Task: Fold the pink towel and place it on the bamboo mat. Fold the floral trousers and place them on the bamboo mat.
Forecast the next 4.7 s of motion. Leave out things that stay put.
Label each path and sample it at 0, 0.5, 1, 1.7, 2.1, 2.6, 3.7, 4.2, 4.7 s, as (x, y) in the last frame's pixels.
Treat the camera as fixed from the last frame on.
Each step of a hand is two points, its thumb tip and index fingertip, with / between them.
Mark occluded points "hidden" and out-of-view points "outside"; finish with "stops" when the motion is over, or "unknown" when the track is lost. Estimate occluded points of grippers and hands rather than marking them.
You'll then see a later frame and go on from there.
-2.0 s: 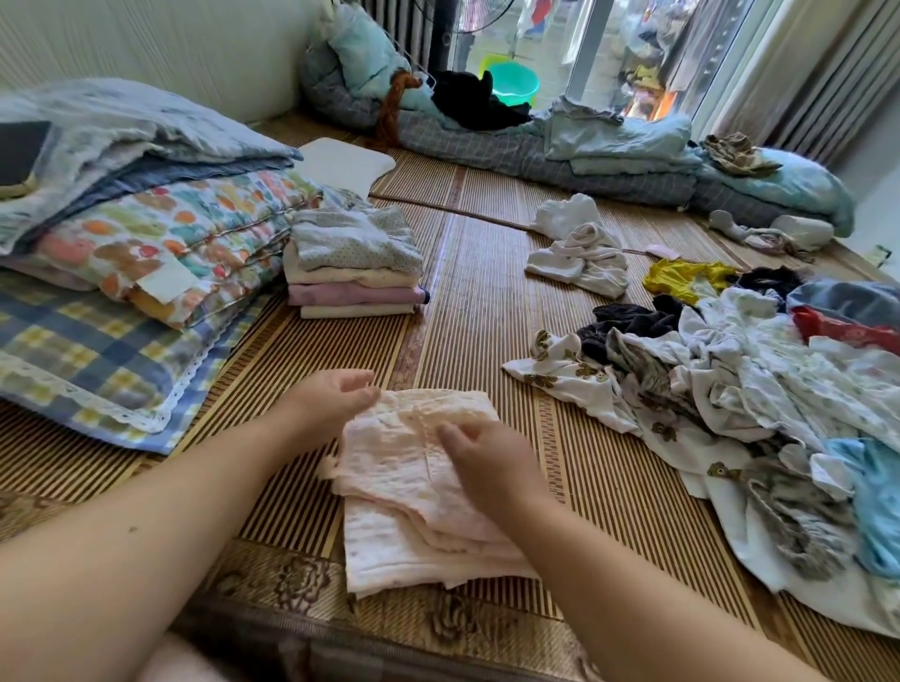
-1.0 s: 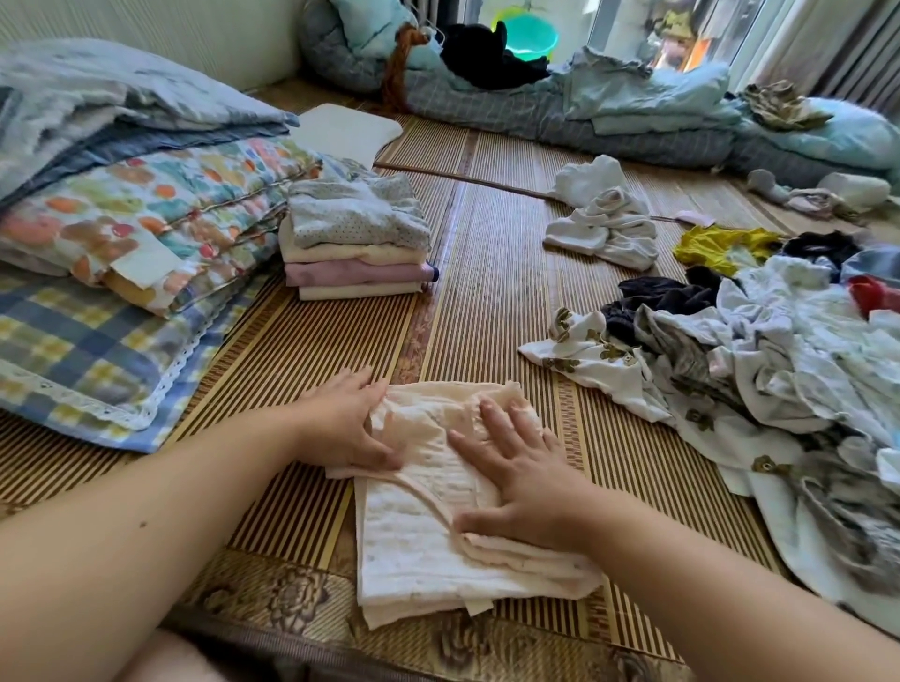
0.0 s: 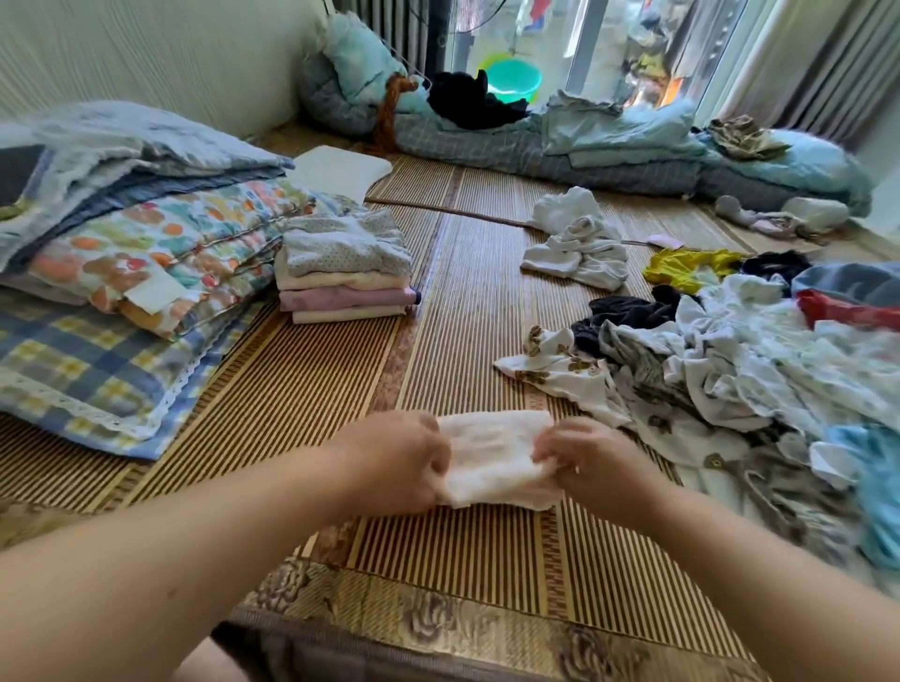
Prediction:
pale pink towel: (492, 458) (466, 481) (384, 267) (350, 244) (341, 232) stops
floral trousers: (795, 345) (795, 345) (795, 345) (795, 345) (795, 345) (795, 345) outside (624, 314) (573, 457)
left hand: (453, 493)/(444, 487) (416, 467)/(386, 453) (315, 254)/(330, 243) (332, 238)/(319, 226) (447, 305)/(436, 262) (786, 481)/(795, 414) (846, 189)/outside (485, 225)/(456, 253) (345, 290)/(362, 307)
right hand: (544, 464)/(530, 463) (513, 480)/(523, 465) (441, 252)/(450, 246) (383, 257)/(379, 212) (500, 339)/(495, 285) (820, 494)/(826, 442) outside outside outside

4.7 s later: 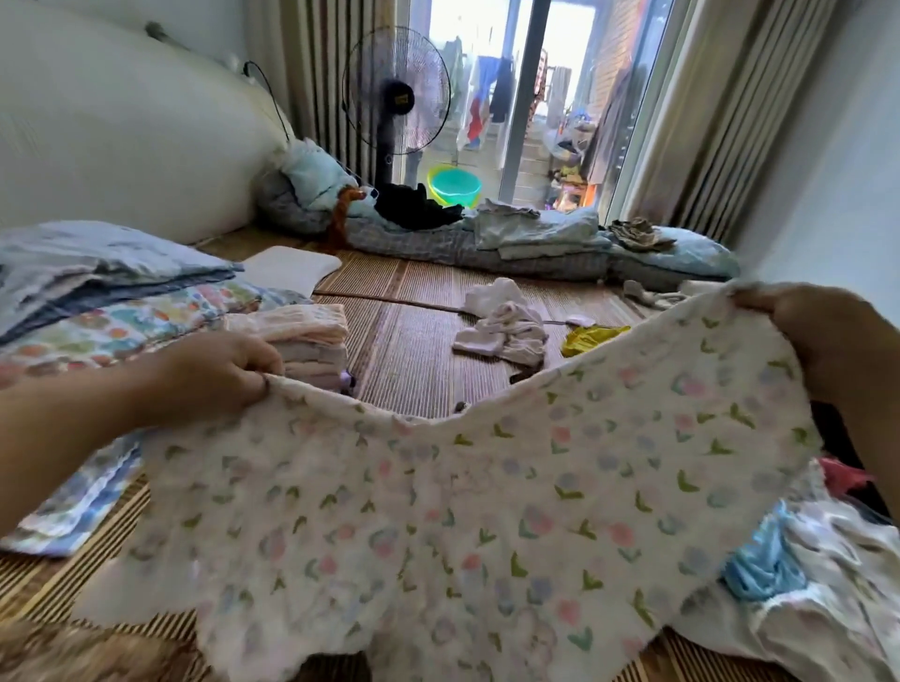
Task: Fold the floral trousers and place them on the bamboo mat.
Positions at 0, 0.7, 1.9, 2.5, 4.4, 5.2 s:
floral trousers: (464, 520) (441, 567) (447, 381) (477, 377) (446, 451) (381, 528)
left hand: (263, 387)/(274, 400) (416, 431)/(432, 403) (417, 190)/(414, 192) (438, 101)/(456, 93) (210, 363)/(227, 367) (187, 485)/(182, 445)
right hand: (727, 283)/(712, 296) (541, 444)/(542, 409) (551, 176)/(543, 194) (607, 123)/(622, 85) (545, 419)/(527, 425) (555, 511)/(582, 527)

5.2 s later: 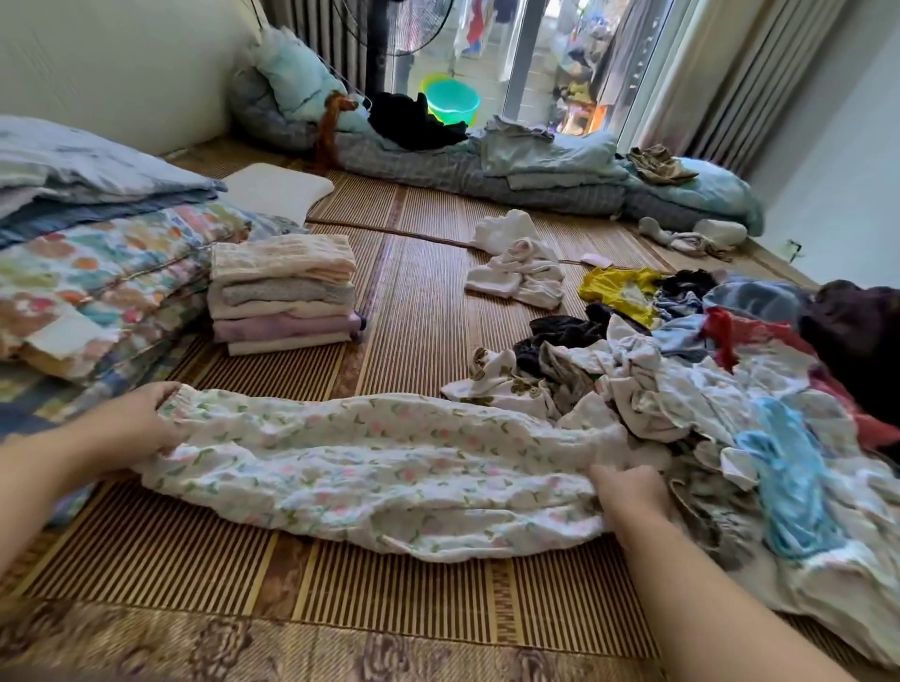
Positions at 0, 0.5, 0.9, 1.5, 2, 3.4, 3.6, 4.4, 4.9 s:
floral trousers: (394, 471) (396, 470) (386, 473) (405, 463) (391, 483) (421, 474) (430, 495) (295, 398) (276, 274)
left hand: (189, 437)/(178, 391) (178, 432)/(178, 384) (178, 435)/(172, 388) (193, 445)/(188, 394) (260, 470)/(254, 416) (383, 467)/(365, 481) (370, 489)/(382, 443) (181, 322)/(191, 308) (205, 240)/(216, 236)
right hand: (589, 464)/(614, 478) (596, 509)/(611, 495) (578, 493)/(580, 485) (593, 444)/(590, 440) (443, 504)/(446, 463) (354, 527)/(340, 515) (438, 464)/(444, 421) (296, 333)/(284, 314) (293, 203)/(288, 202)

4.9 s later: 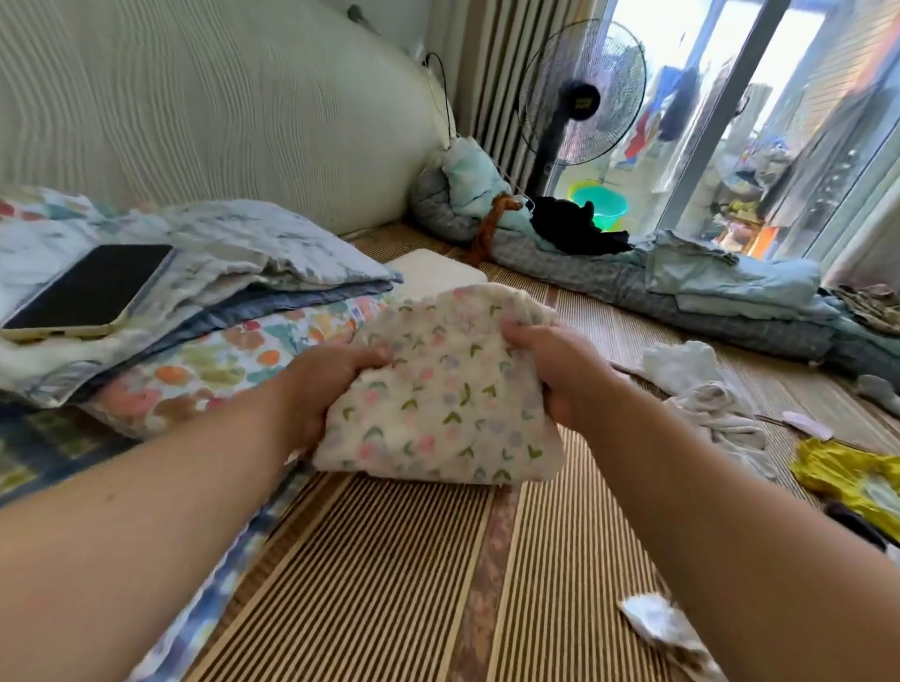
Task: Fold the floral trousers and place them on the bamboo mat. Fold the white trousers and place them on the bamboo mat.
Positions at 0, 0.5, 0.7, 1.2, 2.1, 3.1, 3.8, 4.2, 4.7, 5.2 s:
floral trousers: (443, 391) (439, 379) (441, 373) (452, 365) stops
left hand: (394, 357)/(402, 350) (414, 348)/(388, 318) (415, 346)/(394, 320) (629, 560)/(606, 494) outside unknown
right hand: (499, 331)/(491, 327) (489, 345)/(513, 333) (499, 337)/(519, 331) (768, 656)/(759, 585) outside outside outside outside outside unknown

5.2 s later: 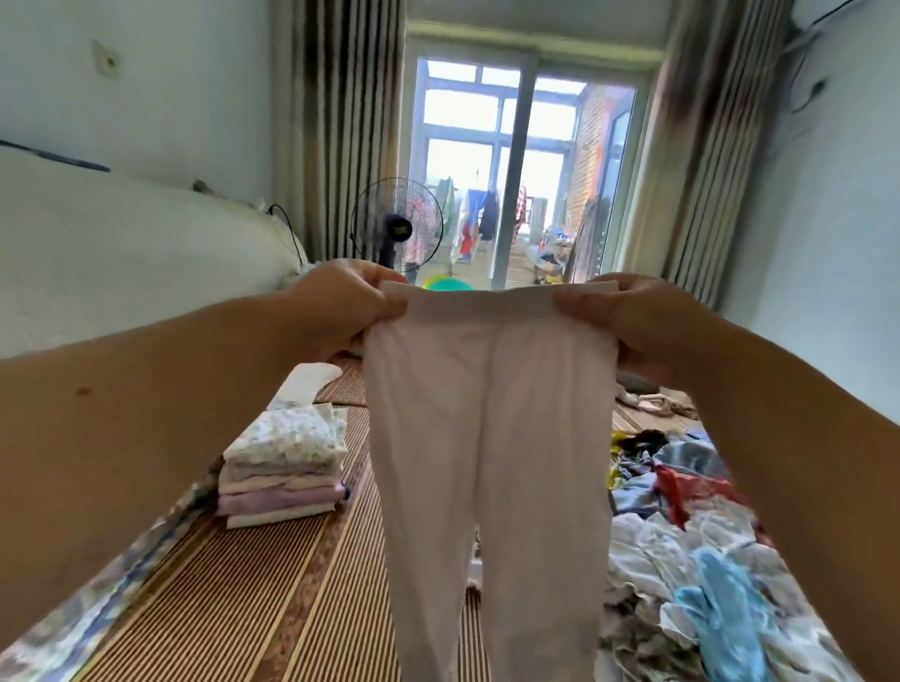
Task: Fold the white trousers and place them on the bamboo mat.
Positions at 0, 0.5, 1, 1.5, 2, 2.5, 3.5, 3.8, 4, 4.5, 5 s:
white trousers: (489, 464) (485, 490) (484, 481) (446, 469) (431, 376) (412, 543) (401, 611) (399, 610) (401, 603) (379, 632) (388, 623)
left hand: (409, 305)/(419, 295) (480, 309)/(485, 311) (525, 306)/(516, 282) (441, 335)/(431, 333) (440, 280)/(430, 284) (396, 532)/(388, 528) (399, 663)/(404, 590) outside/(414, 644) (379, 671)/(390, 681) (364, 615)/(376, 615) (397, 646)/(396, 608)
right hand: (548, 300)/(559, 301) (511, 286)/(518, 304) (517, 324)/(503, 317) (499, 307)/(490, 307) (484, 268)/(484, 256) (449, 521)/(443, 506) (444, 599)/(446, 583) outside/(421, 658) outside/(439, 674) (441, 599)/(430, 608) (391, 598)/(381, 582)

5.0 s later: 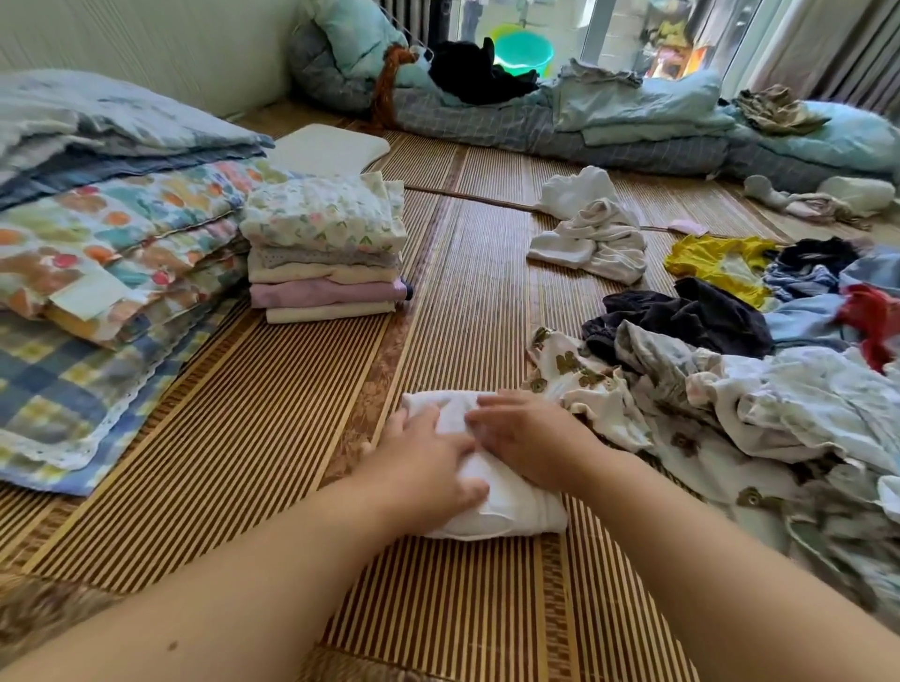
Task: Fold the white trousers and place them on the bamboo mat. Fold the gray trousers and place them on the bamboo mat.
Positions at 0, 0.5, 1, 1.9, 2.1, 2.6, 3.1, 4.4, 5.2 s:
white trousers: (485, 471) (481, 529) (470, 530) (346, 219) (308, 146) (319, 195) (317, 183) stops
gray patterned trousers: (661, 368) (661, 368) (661, 368) (661, 368) (661, 368) (661, 368) (661, 368) (804, 263) (817, 237)
left hand: (487, 482)/(480, 435) (450, 476)/(393, 433) (432, 497)/(425, 410) (305, 232)/(314, 169) (269, 161)/(281, 107) (289, 211)/(301, 183) (589, 399)/(603, 339) outside outside
right hand: (476, 425)/(460, 404) (510, 465)/(547, 478) (485, 493)/(514, 499) (411, 208)/(394, 162) (357, 153)/(338, 147) (358, 206)/(348, 182) (707, 439)/(699, 383) (804, 437)/(819, 383) unknown

